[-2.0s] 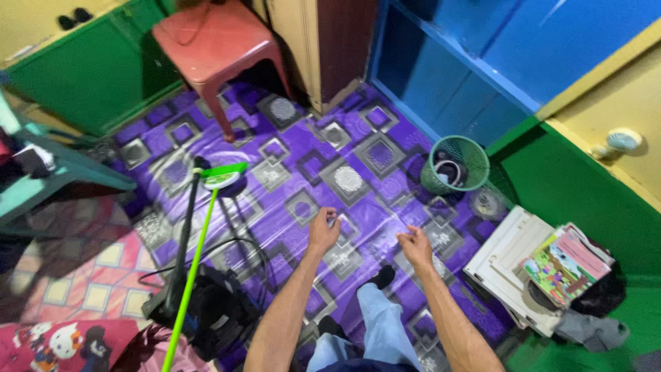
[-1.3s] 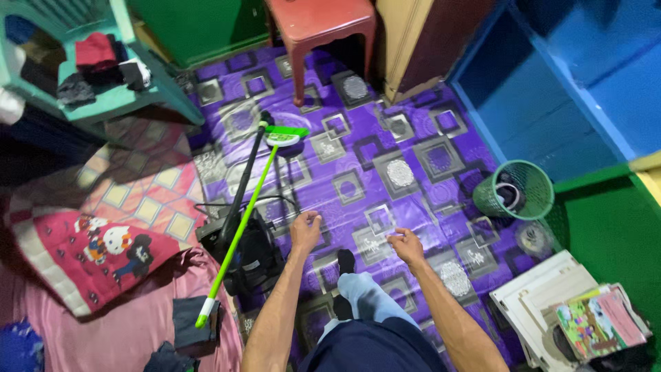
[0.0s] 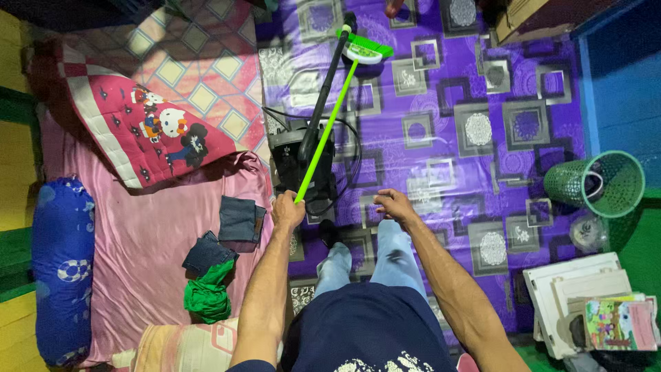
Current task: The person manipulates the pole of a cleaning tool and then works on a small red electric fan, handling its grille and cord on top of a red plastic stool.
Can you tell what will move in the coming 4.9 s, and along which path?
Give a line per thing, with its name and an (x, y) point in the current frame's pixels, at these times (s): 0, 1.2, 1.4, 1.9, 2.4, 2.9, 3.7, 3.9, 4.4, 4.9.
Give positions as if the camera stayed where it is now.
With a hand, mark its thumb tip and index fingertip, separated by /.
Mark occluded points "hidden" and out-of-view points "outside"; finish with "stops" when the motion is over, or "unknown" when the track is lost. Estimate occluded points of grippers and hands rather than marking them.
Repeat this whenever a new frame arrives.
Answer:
green broom with white trim: (328, 126) (384, 131) (396, 135) (445, 135) (468, 128) (497, 75) (524, 63) (535, 70) (520, 49) (523, 86)
left hand: (302, 201)/(295, 195) (384, 198)/(379, 197) (393, 186)/(386, 191) (438, 151)/(439, 161) (473, 150)/(462, 158) (501, 90)/(485, 100) (521, 83)/(507, 93) (531, 93)/(516, 104) (520, 66)/(504, 77) (517, 110)/(497, 116)
right hand: (376, 199)/(378, 194) (382, 175)/(374, 182) (399, 185)/(395, 188) (475, 182)/(469, 187) (483, 168)/(483, 168) (501, 99)/(501, 109) (539, 80)/(534, 83) (553, 93)/(546, 89) (532, 70)/(525, 72) (535, 96)/(528, 101)

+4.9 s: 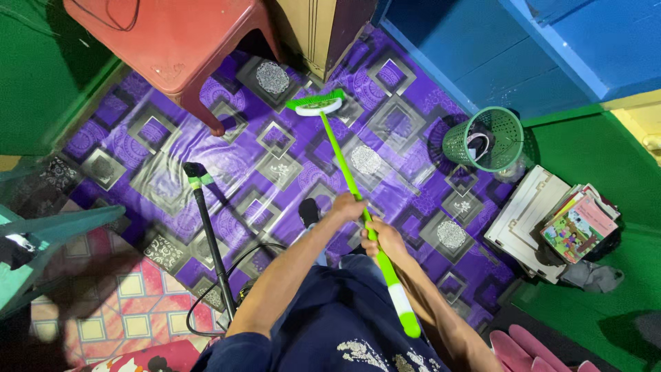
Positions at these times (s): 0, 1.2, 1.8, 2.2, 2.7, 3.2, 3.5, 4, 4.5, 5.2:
green broom with white trim: (354, 191) (338, 183) (299, 156) (359, 193) (333, 164) (311, 140) (329, 156) (382, 217) (346, 172) (390, 202)
left hand: (367, 201)/(359, 212) (348, 183)/(334, 178) (315, 158)/(304, 161) (379, 195)/(357, 188) (347, 165)/(329, 162) (323, 139)/(308, 138) (336, 154)/(322, 148) (393, 222)/(371, 204) (355, 174)/(338, 166) (398, 207)/(381, 198)
right hand: (369, 222)/(367, 225) (358, 212)/(354, 196) (324, 180)/(322, 175) (384, 227)/(380, 214) (353, 194)/(347, 182) (323, 157)/(322, 156) (337, 171)/(335, 169) (394, 243)/(389, 235) (356, 191)/(355, 195) (402, 224)/(398, 222)

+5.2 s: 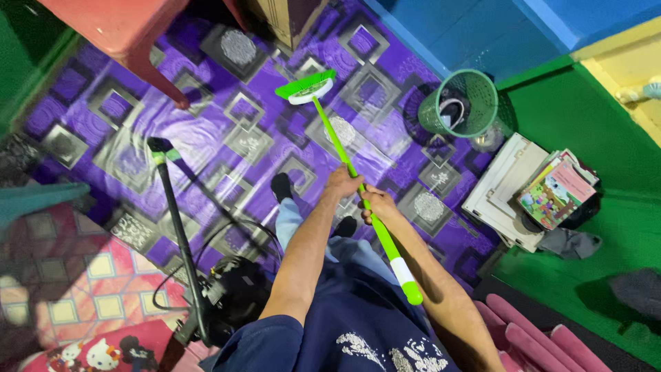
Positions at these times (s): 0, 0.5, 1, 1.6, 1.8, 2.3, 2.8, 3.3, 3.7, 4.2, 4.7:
green broom with white trim: (352, 173) (412, 230) (368, 172) (370, 158) (386, 179) (457, 256) (446, 272) (342, 236) (292, 219) (336, 245) (415, 288)
left hand: (362, 178)/(347, 170) (424, 234)/(397, 213) (381, 175)/(355, 164) (380, 166)/(368, 166) (393, 181)/(380, 179) (467, 257)/(451, 249) (460, 270)/(437, 256) (351, 233)/(343, 228) (300, 213)/(300, 216) (345, 241)/(333, 240) (426, 289)/(408, 280)
right hand: (361, 193)/(359, 191) (428, 258)/(422, 242) (384, 193)/(378, 191) (392, 185)/(384, 178) (406, 203)/(398, 192) (483, 288)/(476, 271) (479, 309)/(467, 286) (365, 260)/(356, 242) (308, 237)/(301, 235) (355, 276)/(350, 265) (432, 338)/(430, 315)

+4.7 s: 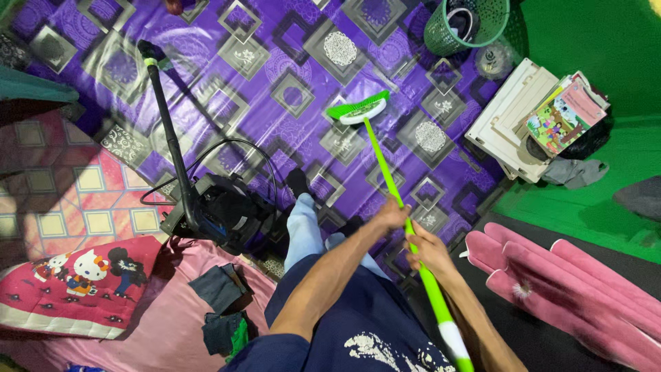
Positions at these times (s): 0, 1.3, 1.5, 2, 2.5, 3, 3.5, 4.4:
green broom with white trim: (399, 202) (375, 217) (415, 234) (424, 196) (387, 121) (405, 125) (469, 204) (443, 185)
left hand: (410, 206)/(394, 201) (385, 211)/(369, 208) (424, 235)/(411, 232) (432, 196)/(420, 192) (393, 116)/(387, 117) (410, 127)/(400, 129) (470, 207)/(458, 204) (449, 184)/(433, 176)
right hand: (410, 239)/(410, 221) (390, 248)/(388, 229) (433, 274)/(431, 253) (444, 235)/(441, 214) (406, 141)/(398, 132) (424, 145)/(416, 136) (488, 233)/(483, 219) (466, 213)/(457, 196)

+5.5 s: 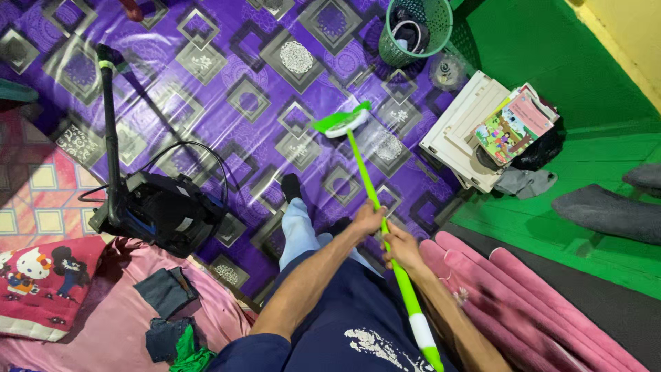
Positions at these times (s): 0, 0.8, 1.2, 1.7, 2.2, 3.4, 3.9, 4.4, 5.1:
green broom with white trim: (378, 210) (358, 222) (295, 187) (238, 151) (212, 102) outside (157, 2) (218, 68) (204, 17)
left hand: (385, 208)/(374, 205) (370, 224)/(353, 214) (306, 188)/(291, 178) (250, 150)/(240, 144) (224, 101)/(216, 100) outside (172, 5)/(169, 11) (226, 71)/(228, 74) (214, 22)/(211, 24)
right hand: (385, 237)/(384, 219) (370, 257)/(368, 237) (302, 218)/(307, 199) (240, 176)/(251, 162) (212, 123)/(226, 113) outside (152, 11)/(153, 11) (212, 76)/(210, 87) (209, 35)/(211, 41)

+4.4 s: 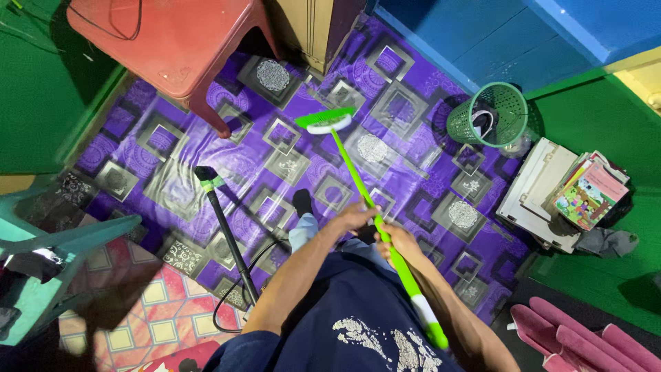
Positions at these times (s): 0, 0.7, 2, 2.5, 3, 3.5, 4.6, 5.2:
green broom with white trim: (372, 207) (353, 164) (398, 209) (358, 194) (410, 219) (507, 272) (382, 276) (393, 285)
left hand: (379, 208)/(368, 202) (364, 168)/(350, 162) (413, 214)/(388, 198) (368, 195)/(365, 197) (412, 218)/(406, 220) (509, 265)/(488, 259) (389, 269)/(375, 268) (395, 274)/(386, 275)
right hand: (379, 224)/(376, 232) (363, 181)/(364, 186) (417, 232)/(414, 235) (382, 210)/(376, 212) (435, 244)/(429, 238) (537, 304)/(523, 289) (404, 285)/(404, 292) (423, 308)/(416, 302)

